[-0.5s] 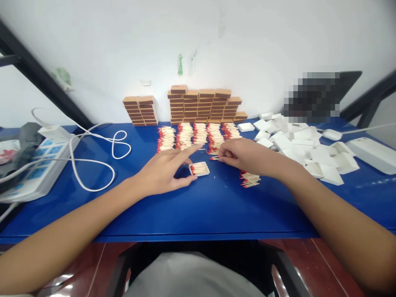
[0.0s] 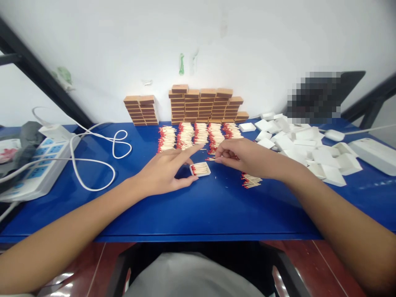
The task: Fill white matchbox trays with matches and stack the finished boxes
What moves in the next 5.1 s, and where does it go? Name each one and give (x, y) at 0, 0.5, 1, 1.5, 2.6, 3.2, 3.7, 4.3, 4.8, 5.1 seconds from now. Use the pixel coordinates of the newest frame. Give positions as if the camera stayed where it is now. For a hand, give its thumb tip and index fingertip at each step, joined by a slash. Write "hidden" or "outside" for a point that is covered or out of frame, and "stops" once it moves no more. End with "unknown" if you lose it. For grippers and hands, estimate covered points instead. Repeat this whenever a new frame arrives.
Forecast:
small bunch of red-tipped matches: (212, 159) (202, 168) (201, 169) hidden hidden hidden hidden hidden hidden hidden
small bunch of red-tipped matches: hidden hidden hidden hidden (217, 159) (217, 161) (216, 163) (216, 165) (217, 167) (218, 168)
right hand: (216, 160)/(221, 164) (207, 167)/(209, 171) (207, 165)/(209, 169) (213, 157)/(216, 161) (226, 157)/(228, 159) (228, 160)/(227, 163) (226, 164)/(227, 166) (225, 166)/(226, 167) stops

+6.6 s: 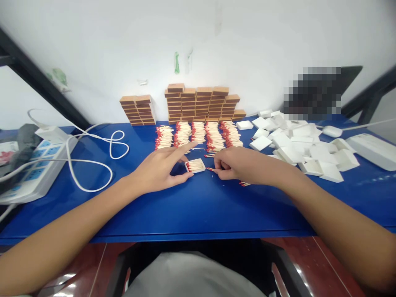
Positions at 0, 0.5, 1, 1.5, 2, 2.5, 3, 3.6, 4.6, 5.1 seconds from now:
small bunch of red-tipped matches: (213, 170) (205, 165) (198, 169) (197, 169) hidden hidden hidden hidden hidden hidden
left hand: (188, 172)/(198, 144) (190, 175)/(200, 143) (191, 176)/(201, 144) (191, 176)/(202, 146) (191, 176)/(201, 145) (190, 176)/(201, 146) (189, 175)/(200, 147) (192, 177)/(202, 149) stops
right hand: (217, 175)/(223, 174) (212, 169)/(215, 169) (205, 175)/(207, 176) (201, 172)/(209, 176) (208, 169)/(213, 173) (203, 171)/(208, 175) (210, 169)/(214, 173) (202, 172)/(194, 174) (204, 170)/(208, 173) (202, 172)/(206, 177)

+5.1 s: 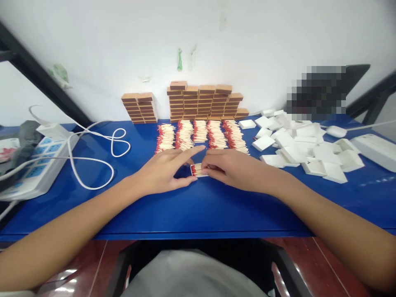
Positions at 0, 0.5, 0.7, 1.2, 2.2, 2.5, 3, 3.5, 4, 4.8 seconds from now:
white matchbox tray: (200, 170) (199, 170) (198, 170) (199, 170) (197, 169) (195, 159) (188, 145) (190, 144) (191, 145) hidden
brown matchbox sleeve: (236, 96) (236, 96) (236, 96) (236, 96) (235, 92) (250, 84) (205, 135) (204, 134) (204, 135) (193, 150)
left hand: (194, 176)/(205, 149) (195, 176)/(205, 148) (196, 177)/(205, 148) (195, 177)/(205, 150) (194, 179)/(190, 168) (192, 166)/(189, 158) (187, 153)/(181, 146) (188, 152)/(183, 145) (189, 154)/(184, 143) (197, 167)/(189, 147)
right hand: (204, 170)/(208, 175) (206, 169)/(208, 174) (205, 171)/(201, 178) (207, 169)/(207, 176) (233, 92)/(243, 97) (245, 84)/(256, 92) (209, 127)/(216, 142) (209, 127)/(216, 141) (209, 129)/(214, 136) (196, 150)/(187, 145)

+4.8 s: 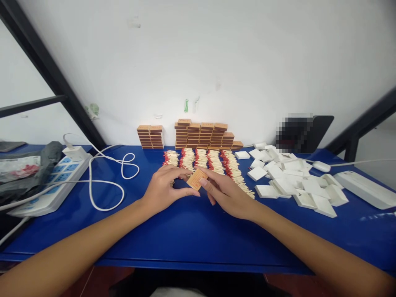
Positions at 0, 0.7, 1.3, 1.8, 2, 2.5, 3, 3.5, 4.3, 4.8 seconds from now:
brown matchbox sleeve: (197, 179) (166, 142) (170, 145) stops
white matchbox tray: (242, 155) (242, 155) (242, 155) (242, 155) (242, 155) (242, 155) (243, 155) (221, 167) (202, 204) (202, 201)
left hand: (199, 194)/(193, 175) (161, 144)/(161, 138) (166, 144)/(166, 144) (168, 143)/(167, 145) (167, 144)/(171, 147) (174, 158)/(173, 157) (180, 176)/(179, 174) (192, 185)/(193, 167) (198, 211)/(194, 198) (198, 208)/(194, 197)
right hand: (199, 179)/(191, 173) (207, 172)/(204, 164) (205, 177)/(203, 174) (205, 178)/(204, 177) (206, 178)/(204, 177) (234, 155)/(233, 159) (244, 158)/(242, 152) (223, 173)/(223, 164) (222, 188)/(227, 192) (220, 183)/(225, 188)

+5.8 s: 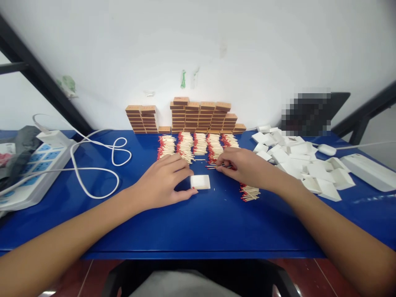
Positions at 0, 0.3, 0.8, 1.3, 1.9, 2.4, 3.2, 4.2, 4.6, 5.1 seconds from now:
red-tipped matchstick: (215, 166) (216, 165) (217, 165) (201, 183) stops
right hand: (219, 167)/(220, 169) (225, 165)/(225, 170) (224, 169)/(227, 173) (206, 181)/(205, 185) (225, 167)/(226, 170) (219, 167)/(221, 172) (215, 170)/(219, 172) (217, 169)/(221, 174) (216, 172)/(223, 176) (212, 172)/(217, 175)

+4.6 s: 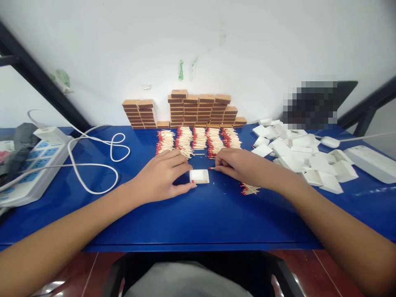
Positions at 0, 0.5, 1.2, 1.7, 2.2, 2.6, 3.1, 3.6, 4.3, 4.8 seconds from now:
small bunch of red-tipped matches: (214, 168) (209, 167) (199, 177) stops
small bunch of red-tipped matches: hidden hidden hidden hidden (216, 160) (215, 161) (215, 162) (213, 164) (214, 162) (207, 160)
right hand: (215, 166)/(222, 170) (211, 166)/(216, 170) (203, 175)/(205, 178) (218, 157)/(219, 160) (224, 159)/(227, 163) (222, 161)/(227, 165) (221, 162)/(227, 167) (218, 164)/(224, 170) (221, 160)/(228, 166) (212, 163)/(218, 167)

